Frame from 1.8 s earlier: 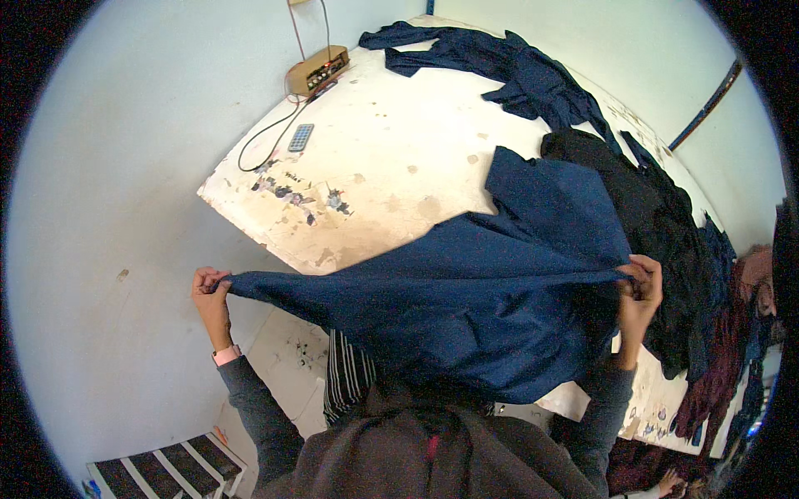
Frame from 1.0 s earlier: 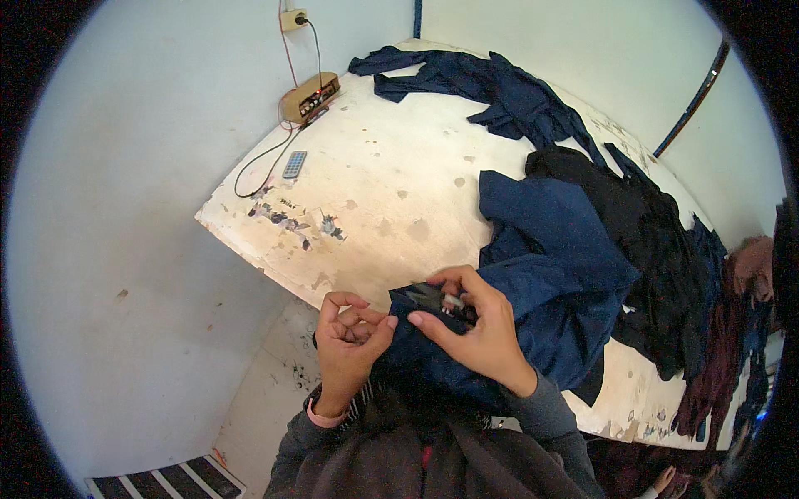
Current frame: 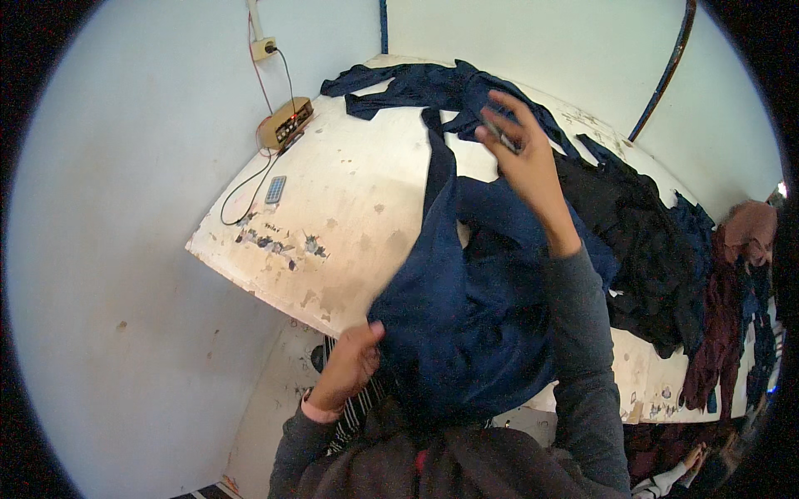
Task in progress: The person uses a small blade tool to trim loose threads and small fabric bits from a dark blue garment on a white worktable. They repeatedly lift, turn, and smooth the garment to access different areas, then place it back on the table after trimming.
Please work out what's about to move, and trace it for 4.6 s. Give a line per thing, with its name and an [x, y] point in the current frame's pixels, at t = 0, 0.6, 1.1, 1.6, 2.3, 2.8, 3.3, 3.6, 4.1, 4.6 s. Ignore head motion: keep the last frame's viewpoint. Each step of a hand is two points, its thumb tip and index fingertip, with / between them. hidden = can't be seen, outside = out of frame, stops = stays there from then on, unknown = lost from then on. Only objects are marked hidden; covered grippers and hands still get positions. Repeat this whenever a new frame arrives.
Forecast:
small thread snips: [502, 135] [441, 317] [526, 288] [527, 216] [554, 321] [600, 331] [612, 326] [585, 339] [580, 349] [468, 348]
plain navy long-sleeved shirt: [481, 299] [445, 256] [442, 266] [453, 263] [433, 269] [435, 274] [432, 276] [423, 277] [426, 282] [431, 283]
left hand: [385, 322]/[384, 346] [191, 267]/[192, 238] [197, 265]/[198, 252] [429, 313]/[443, 297] [267, 281]/[258, 299] [244, 290]/[240, 305] [241, 289]/[234, 294] [298, 323]/[290, 287] [414, 366]/[414, 358] [410, 354]/[416, 348]
right hand: [487, 129]/[493, 114] [453, 330]/[461, 310] [516, 290]/[521, 277] [524, 218]/[527, 214] [553, 317]/[556, 303] [590, 338]/[592, 316] [583, 326]/[586, 321] [571, 349]/[578, 322] [567, 360]/[572, 329] [460, 355]/[470, 324]

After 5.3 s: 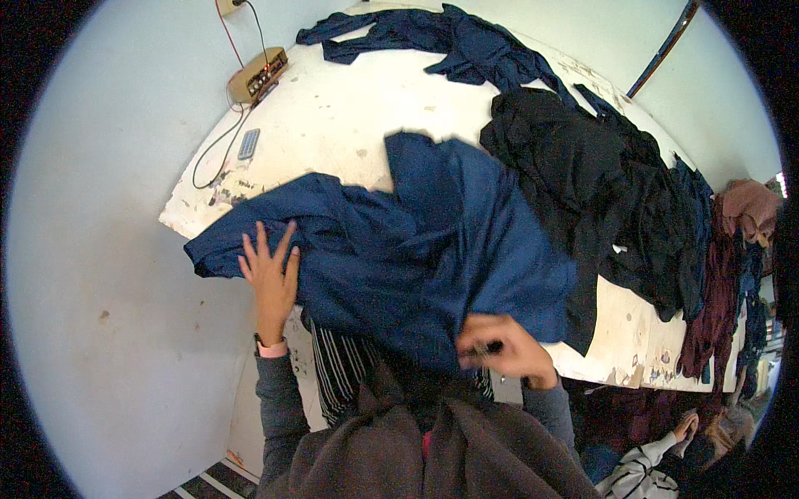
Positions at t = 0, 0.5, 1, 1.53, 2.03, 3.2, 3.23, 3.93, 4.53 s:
small thread snips: [484, 349] [513, 347] [558, 361] [602, 373] [465, 96] [457, 78] [466, 78] [451, 53] [456, 143]
plain navy long-sleeved shirt: [412, 256] [468, 323] [496, 442] [533, 427] hidden hidden hidden hidden hidden
navy shirt with white flower print: [409, 30] [409, 30] [409, 30] [409, 30] [409, 30] [409, 30] [409, 30] [430, 35] [387, 158]
dark navy garment: [487, 55] [487, 55] [487, 55] [487, 55] [487, 55] [391, 197] [393, 197] [416, 168] [276, 166]
left hand: [297, 254]/[291, 229] [416, 357]/[443, 333] [343, 247]/[347, 231] [347, 255]/[351, 246] [351, 267]/[345, 257] [353, 295]/[339, 269] [353, 294]/[341, 269] [381, 210]/[357, 173] [379, 284]/[370, 251]
right hand: [471, 356]/[462, 343] [504, 371]/[493, 333] outside [593, 362]/[602, 351] [459, 105]/[465, 68] [447, 88]/[442, 76] [462, 84]/[460, 69] [452, 58]/[449, 53] [449, 146]/[445, 144]

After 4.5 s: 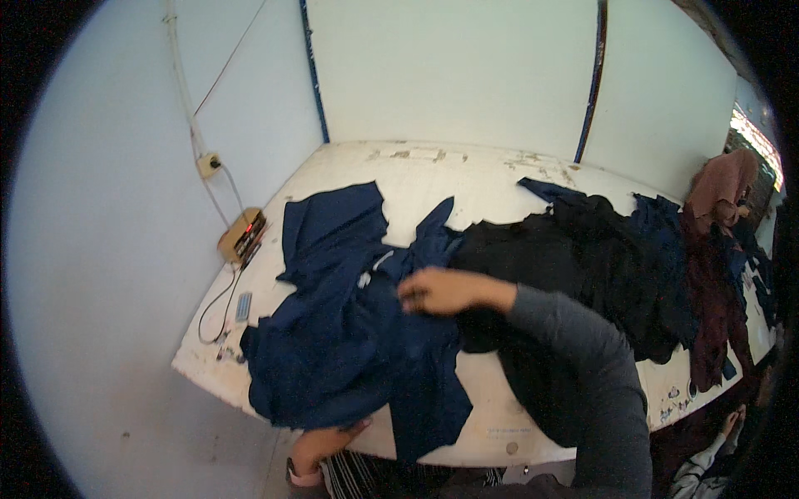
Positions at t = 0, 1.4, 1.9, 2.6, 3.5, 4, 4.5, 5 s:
small thread snips: [412, 297] [428, 409] [491, 249] [437, 403] [412, 396] [422, 416] [449, 420] [373, 416]
navy shirt with white flower print: [356, 324] [366, 372] [344, 256] [382, 321] [374, 333] [366, 338] [358, 349] [356, 349]
left hand: [371, 423]/[361, 395] [397, 441]/[390, 407] [236, 289]/[248, 247] [405, 452]/[414, 436] [403, 417]/[389, 395] [392, 421]/[389, 404] [283, 428]/[292, 401] [299, 430]/[314, 403]
right hand: [405, 302]/[403, 299] [422, 413]/[413, 397] [481, 243]/[472, 232] [445, 400]/[434, 382] [413, 402]/[417, 392] [423, 417]/[414, 395] [449, 425]/[437, 407] [375, 424]/[367, 407]

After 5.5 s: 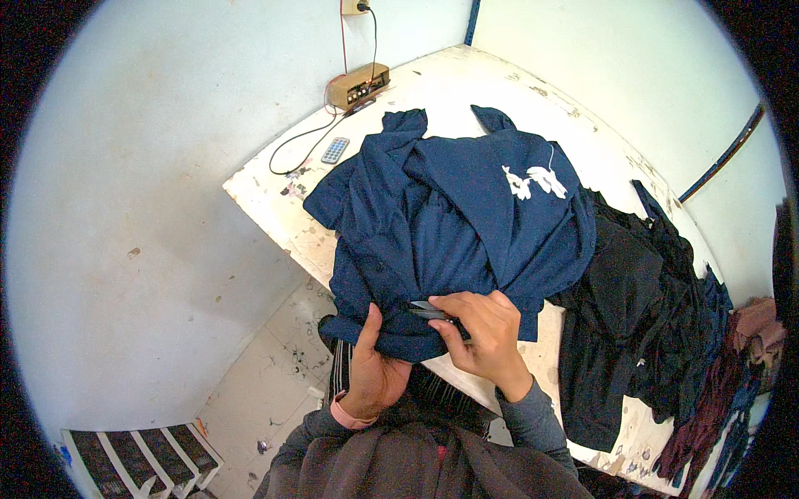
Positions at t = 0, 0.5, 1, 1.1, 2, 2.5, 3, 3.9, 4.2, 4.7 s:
small thread snips: [432, 312] [431, 312] [430, 297] [426, 282] [412, 272] [471, 326] [519, 371] [521, 363] [511, 367] [534, 348]
navy shirt with white flower print: [468, 237] [469, 237] [466, 235] [469, 235] [468, 231] [471, 236] [489, 242] stops
left hand: [367, 305]/[398, 288] [372, 305]/[399, 291] [389, 314]/[397, 292] [396, 316]/[396, 289] [393, 317]/[385, 291] [283, 307]/[268, 299] [463, 347]/[486, 336] [467, 331]/[474, 312] [470, 333]/[474, 312] [459, 366]/[450, 338]
right hand: [433, 321]/[436, 302] [433, 321]/[432, 303] [431, 305]/[432, 289] [427, 293]/[429, 276] [421, 275]/[425, 265] [564, 309]/[563, 308] [482, 366]/[490, 367] [511, 365]/[527, 359] [503, 372]/[520, 363] [530, 355]/[526, 337]

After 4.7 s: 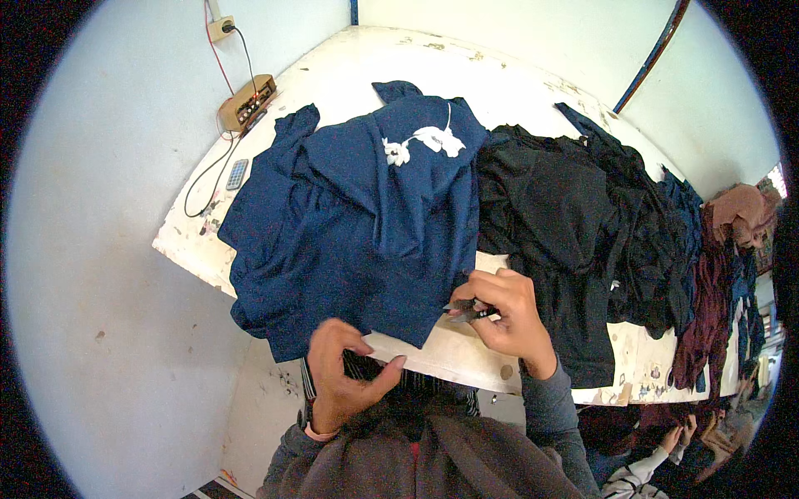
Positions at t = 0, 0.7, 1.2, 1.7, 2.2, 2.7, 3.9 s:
small thread snips: [468, 311] [445, 287] [434, 280] [465, 260] [555, 265] [543, 262] [427, 299]
left hand: [393, 351]/[373, 326] [388, 293]/[406, 276] [393, 293]/[410, 277] [367, 275]/[377, 257] [362, 307]/[367, 272] [255, 271]/[246, 269] [282, 333]/[258, 285]
right hand: [467, 319]/[454, 302] [443, 296]/[452, 278] [437, 290]/[447, 272] [450, 267]/[462, 251] [539, 261]/[542, 244] [528, 254]/[539, 256] [419, 309]/[418, 290]

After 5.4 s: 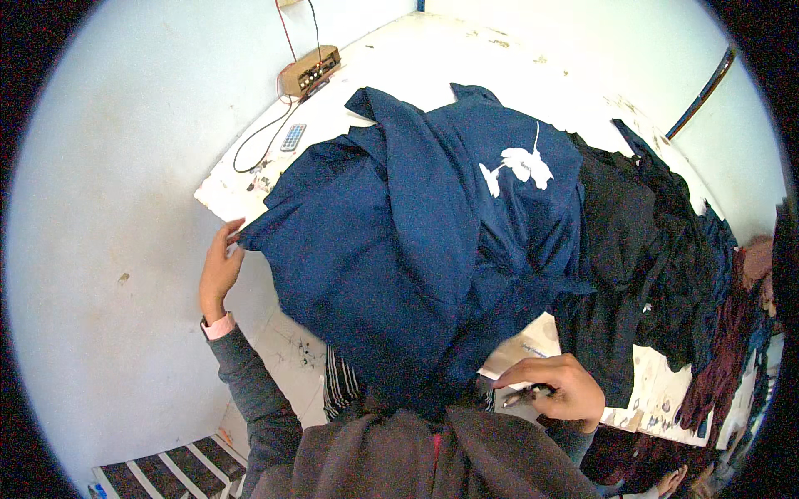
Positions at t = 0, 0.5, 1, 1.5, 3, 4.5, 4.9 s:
small thread snips: [527, 394] [484, 369] [556, 335] [520, 337] [441, 299] [416, 272] [437, 267]
navy shirt with white flower print: [431, 243] [446, 236] [435, 236] [421, 246] [430, 215] [423, 219] [425, 208]
left hand: [246, 248]/[244, 223] [395, 189]/[384, 181] [228, 242]/[233, 232] [232, 249]/[241, 240] [337, 216]/[328, 200] [369, 257]/[354, 227] [360, 250]/[336, 227]
right hand: [529, 400]/[498, 385] [472, 381]/[461, 368] [521, 328]/[522, 332] [482, 335]/[485, 332] [427, 313]/[437, 273] [416, 282]/[420, 263] [403, 273]/[413, 271]

